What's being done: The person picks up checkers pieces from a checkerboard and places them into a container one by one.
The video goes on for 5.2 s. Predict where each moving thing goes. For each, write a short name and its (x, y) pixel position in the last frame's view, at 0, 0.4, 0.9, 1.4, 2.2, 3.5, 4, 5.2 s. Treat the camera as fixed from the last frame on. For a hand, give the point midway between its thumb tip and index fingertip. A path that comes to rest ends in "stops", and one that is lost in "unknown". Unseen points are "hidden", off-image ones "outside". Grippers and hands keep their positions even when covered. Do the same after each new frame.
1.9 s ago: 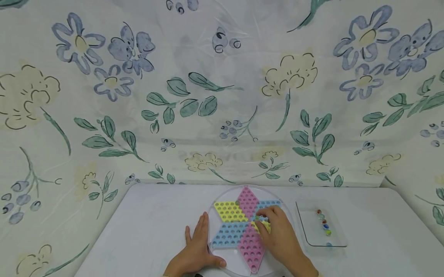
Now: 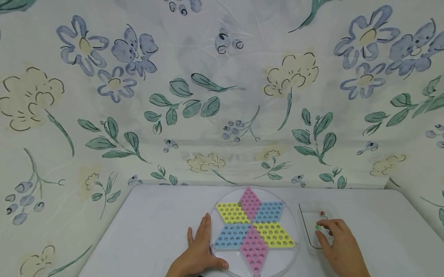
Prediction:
pale green glass marble: (318, 227) (322, 228) (324, 227) hidden hidden (327, 235) stops
right hand: (304, 226) (308, 227) (310, 227) (309, 227) (284, 215) (247, 211) (240, 206) (228, 201)

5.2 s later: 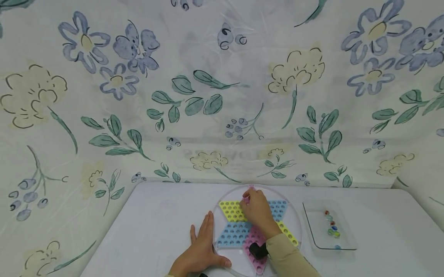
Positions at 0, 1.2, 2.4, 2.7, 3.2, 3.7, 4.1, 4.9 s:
green glass marble: hidden (243, 202) (245, 202) (249, 204) (252, 206) (263, 207) (270, 210) (291, 216)
right hand: (231, 199) (231, 201) (234, 202) (236, 204) (240, 206) (249, 207) (255, 209) (276, 215)

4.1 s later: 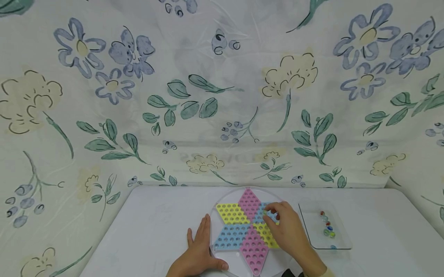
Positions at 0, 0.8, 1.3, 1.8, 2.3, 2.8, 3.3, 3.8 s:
green glass marble: (266, 213) (286, 219) (297, 221) (307, 224) (316, 223) (320, 224) (315, 232) (315, 232)
right hand: (251, 212) (272, 218) (282, 220) (293, 223) (301, 222) (305, 223) stops

